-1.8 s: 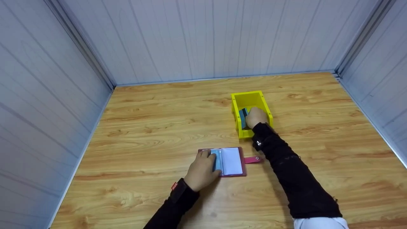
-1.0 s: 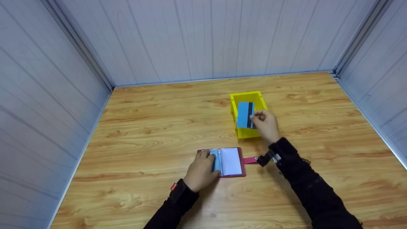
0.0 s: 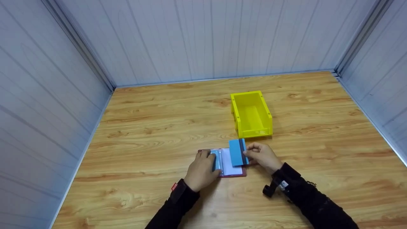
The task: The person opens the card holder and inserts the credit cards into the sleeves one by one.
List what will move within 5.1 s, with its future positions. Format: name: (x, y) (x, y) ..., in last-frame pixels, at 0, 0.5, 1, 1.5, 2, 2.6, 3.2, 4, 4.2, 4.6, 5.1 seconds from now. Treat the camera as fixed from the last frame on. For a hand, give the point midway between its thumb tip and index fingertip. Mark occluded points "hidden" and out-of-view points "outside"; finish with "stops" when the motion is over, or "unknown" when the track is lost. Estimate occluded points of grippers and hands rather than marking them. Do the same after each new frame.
blue credit card with black stripe: (238, 152) (239, 152) (238, 151) (232, 149) (216, 154) (215, 158) (217, 161) (224, 161) (227, 160) stops
left hand: (216, 162) (226, 145) (229, 143) (223, 142) (208, 145) (207, 150) (209, 154) (216, 153) (219, 153) (220, 159) (222, 158)

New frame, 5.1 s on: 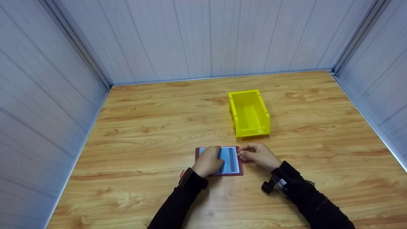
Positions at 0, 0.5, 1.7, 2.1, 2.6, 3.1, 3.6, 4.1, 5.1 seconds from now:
red card holder with snap strap: (219, 162) (219, 161) (220, 160) (225, 161) (229, 160) stops
left hand: (219, 157) (202, 146) (205, 146) (217, 146) (227, 151) (233, 159) (236, 161) (226, 159) (223, 160)
right hand: (237, 151) (237, 152) (235, 159) (235, 158) (236, 158) (238, 157) (240, 155) (242, 154) (249, 158)

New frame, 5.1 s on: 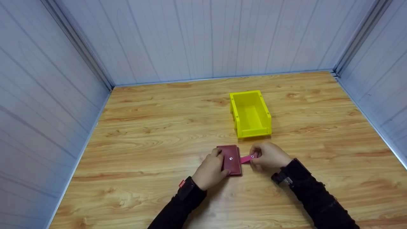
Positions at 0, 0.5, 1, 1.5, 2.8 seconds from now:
right hand: (250, 159) (240, 155) (231, 157) stops

